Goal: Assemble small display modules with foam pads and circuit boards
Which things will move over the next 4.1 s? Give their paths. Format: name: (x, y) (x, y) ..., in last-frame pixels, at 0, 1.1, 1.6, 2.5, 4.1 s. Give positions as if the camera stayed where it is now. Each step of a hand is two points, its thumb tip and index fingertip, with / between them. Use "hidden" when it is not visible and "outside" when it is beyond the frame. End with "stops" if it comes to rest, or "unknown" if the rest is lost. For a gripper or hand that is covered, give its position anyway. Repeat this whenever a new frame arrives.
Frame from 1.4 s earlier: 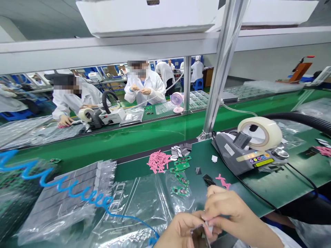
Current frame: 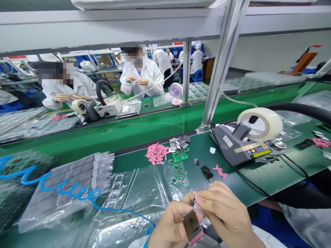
small LCD module in clear frame: (192, 226) (194, 211) (194, 206) (192, 211) hidden
white square pad: (198, 205) (200, 193) (209, 196) (193, 208) hidden
left hand: (185, 231)/(200, 220) (189, 216)/(202, 205) (193, 220)/(199, 200) (198, 223)/(195, 199) unknown
right hand: (203, 204)/(195, 206) (205, 186)/(196, 196) (211, 201)/(205, 193) (206, 223)/(194, 211) (254, 173)/(252, 169)

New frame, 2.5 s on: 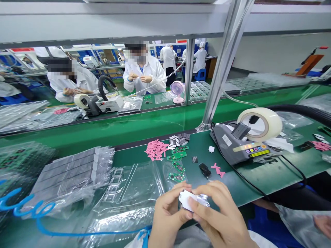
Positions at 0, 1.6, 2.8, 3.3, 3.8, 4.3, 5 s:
small LCD module in clear frame: (187, 203) hidden (215, 184) (210, 183) (211, 184) (211, 184) (197, 217)
right hand: (201, 215)/(189, 204) (251, 172)/(249, 169) (226, 190)/(228, 196) (215, 181)/(217, 186) (226, 188)/(225, 196) (215, 183)/(216, 181) (193, 222)/(198, 219)

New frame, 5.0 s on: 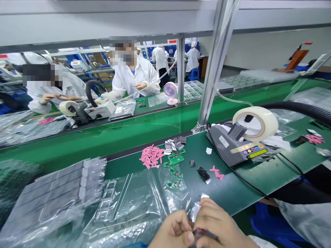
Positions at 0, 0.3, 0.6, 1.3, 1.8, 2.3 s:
small LCD module in clear frame: (197, 236) (187, 226) (172, 211) (160, 208) hidden hidden
white square pad: hidden (187, 223) (172, 209) (160, 206) hidden hidden
green circuit board: (176, 174) (176, 174) (176, 174) (178, 175) (173, 229) outside
left hand: (195, 238)/(190, 236) (190, 235)/(191, 218) (177, 216)/(174, 203) (165, 212)/(161, 200) (192, 244)/(187, 219) outside/(193, 236)
right hand: (194, 244)/(198, 238) (193, 237)/(190, 230) (190, 184)/(187, 181) (178, 176)/(182, 174) (193, 235)/(179, 230) unknown

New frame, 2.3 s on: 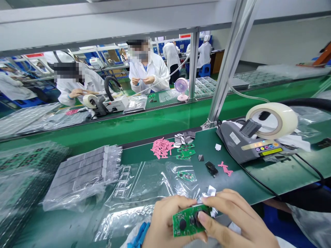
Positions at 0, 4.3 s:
green circuit board: (190, 220) (130, 129)

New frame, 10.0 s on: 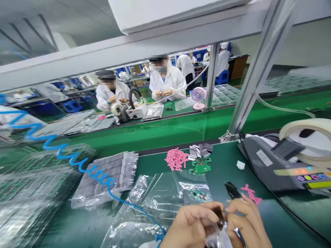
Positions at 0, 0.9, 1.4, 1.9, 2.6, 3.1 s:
clear plastic display frame: (213, 234) outside (210, 240) outside outside outside
dark square LCD glass: (219, 216) (227, 224) (233, 230) (228, 234) (234, 235) (233, 230)
left hand: (205, 228)/(215, 220) outside (203, 236)/(227, 238) outside outside outside
right hand: (236, 231)/(235, 240) (237, 240)/(231, 227) outside/(240, 218) (244, 239)/(239, 225) (244, 221)/(245, 238) (245, 222)/(244, 239)

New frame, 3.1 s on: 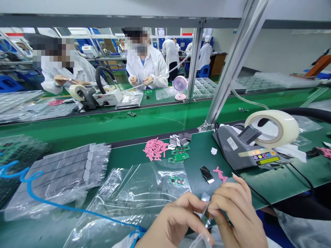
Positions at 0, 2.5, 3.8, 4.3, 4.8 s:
clear plastic display frame: (201, 242) (218, 215) (177, 204) (145, 199) (173, 205)
dark square LCD glass: (205, 212) hidden (177, 203) (145, 197) (173, 203)
left hand: outside/(215, 246) (229, 239)/(225, 211) (170, 204)/(181, 190) (139, 191)/(154, 188) (166, 199)/(183, 189)
right hand: (215, 202)/(214, 217) (280, 226)/(270, 216) (207, 210)/(206, 177) (215, 169)/(218, 171) (216, 175)/(216, 180)

